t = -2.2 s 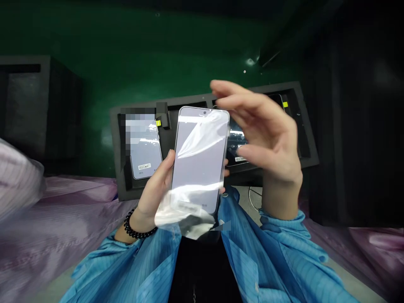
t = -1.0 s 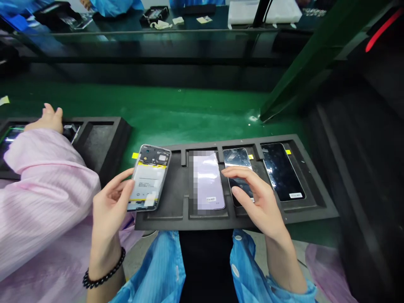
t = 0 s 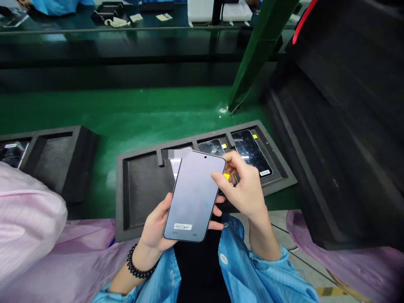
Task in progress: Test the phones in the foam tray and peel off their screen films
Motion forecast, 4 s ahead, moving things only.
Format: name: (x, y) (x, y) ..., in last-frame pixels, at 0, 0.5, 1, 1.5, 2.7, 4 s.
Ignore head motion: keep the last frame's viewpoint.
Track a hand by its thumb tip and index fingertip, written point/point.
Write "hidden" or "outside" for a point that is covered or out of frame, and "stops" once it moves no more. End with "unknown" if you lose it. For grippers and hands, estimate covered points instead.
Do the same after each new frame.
smartphone with white test screen: (195, 196) (195, 210) (194, 214) hidden (201, 208) (201, 201)
clear screen film with yellow tab: (195, 196) (190, 211) (184, 223) (181, 227) (141, 166) (184, 145)
left hand: (172, 189)/(208, 187) (173, 207)/(197, 208) (171, 210)/(196, 216) unknown
right hand: (208, 172)/(218, 171) (208, 240)/(221, 232) (205, 267)/(221, 248) (191, 250)/(215, 239) (208, 165)/(191, 156) (214, 158)/(206, 136)

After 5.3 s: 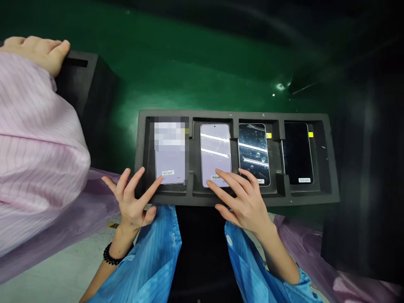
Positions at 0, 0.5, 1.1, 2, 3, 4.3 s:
left hand: (156, 210)/(160, 181) (156, 212)/(156, 180) (156, 211)/(158, 180) (156, 210)/(158, 182) (143, 202)/(159, 167) (183, 170)/(188, 159)
right hand: (216, 200)/(209, 184) (216, 199)/(210, 180) (215, 198)/(209, 181) (215, 198)/(209, 180) (226, 185)/(219, 174) (228, 175)/(226, 164)

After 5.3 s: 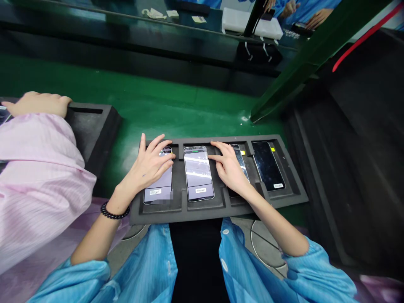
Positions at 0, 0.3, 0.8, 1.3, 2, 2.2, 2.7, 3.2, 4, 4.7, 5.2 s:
smartphone with white test screen: (198, 173) (198, 173) (198, 173) (198, 173) (198, 173) (198, 173) (198, 173) (198, 173) (198, 173) (185, 114) (128, 78)
smartphone with white test screen: (159, 175) (159, 175) (159, 175) (159, 175) (159, 175) (159, 175) (159, 175) (159, 175) (159, 175) (160, 92) (97, 64)
black foam tray of phones: (218, 178) (218, 178) (218, 178) (218, 178) (218, 178) (218, 178) (218, 178) (218, 178) (219, 179) (210, 143) (153, 96)
left hand: (172, 161)/(174, 159) (171, 162)/(174, 163) (170, 167)/(173, 169) (160, 166)/(170, 156) (144, 186)/(154, 168) (154, 188)/(160, 169) (149, 187)/(154, 165) (158, 187)/(164, 170) (169, 218)/(169, 187) (163, 141)/(147, 125) (175, 147)/(168, 130)
right hand: (220, 161)/(205, 159) (219, 163)/(204, 160) (221, 167)/(207, 167) (222, 169)/(209, 168) (212, 169)/(204, 163) (202, 180)/(195, 170) (212, 173)/(204, 163) (213, 177)/(208, 175) (291, 171)/(301, 159) (253, 173)/(260, 164) (196, 116)/(201, 113)

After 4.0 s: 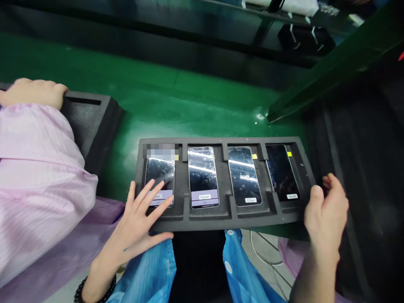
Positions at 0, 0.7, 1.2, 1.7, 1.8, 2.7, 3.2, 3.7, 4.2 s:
smartphone with white test screen: (203, 176) (193, 114) (130, 67) (46, 52) (52, 57) hidden hidden hidden hidden
smartphone with white test screen: (160, 176) (166, 89) (94, 50) outside (4, 48) hidden hidden hidden hidden
black foam tray of phones: (225, 183) (218, 144) (157, 88) (72, 62) (150, 82) stops
black foam tray of phones: hidden hidden hidden hidden hidden outside outside (229, 206) (193, 165)
left hand: (171, 224)/(171, 194) (167, 139)/(150, 120) (180, 146)/(173, 127) (179, 145)/(175, 127) (178, 145)/(173, 130) outside outside (220, 260)/(241, 266) (235, 207)/(239, 190)
right hand: (313, 185)/(326, 170) (266, 182)/(273, 169) (204, 112)/(210, 108) (147, 82)/(152, 75) (157, 94)/(160, 84) outside unknown

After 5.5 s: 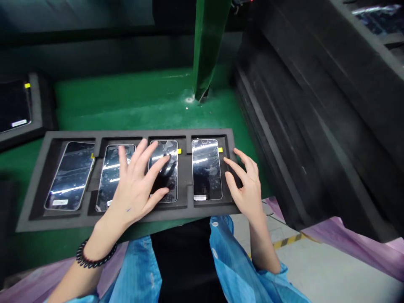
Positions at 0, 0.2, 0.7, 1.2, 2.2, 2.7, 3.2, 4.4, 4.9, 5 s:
left hand: (167, 184)/(169, 157) (145, 202)/(158, 178) (148, 183)/(154, 159) (160, 169)/(164, 152) (150, 161)/(151, 142) (160, 160)/(162, 143) (169, 160)/(171, 144) (162, 175)/(167, 157) (154, 176)/(157, 159) (154, 176)/(157, 158)
right hand: (229, 172)/(224, 160) (223, 183)/(213, 176) (218, 173)/(214, 155) (214, 159)/(209, 148) (207, 156)/(202, 144) (208, 155)/(204, 142) (216, 156)/(214, 146) (204, 159)/(199, 148) (219, 176)/(213, 170) (216, 177)/(210, 168)

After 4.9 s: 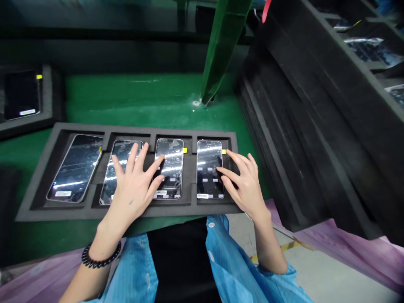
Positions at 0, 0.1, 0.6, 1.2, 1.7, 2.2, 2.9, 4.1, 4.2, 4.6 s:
left hand: (160, 173)/(163, 157) (160, 173)/(164, 155) (149, 186)/(156, 162) (164, 186)/(170, 166) (174, 187)/(179, 165) (149, 197)/(160, 178) (152, 212)/(166, 181) (152, 207)/(163, 177) (153, 211)/(164, 179) (160, 229)/(175, 190)
right hand: (223, 175)/(216, 170) (220, 176)/(214, 168) (210, 180)/(204, 167) (223, 180)/(216, 171) (220, 188)/(213, 185) (206, 183)/(200, 172) (228, 199)/(215, 198) (213, 189)/(206, 179) (215, 190)/(207, 181) (227, 189)/(214, 181)

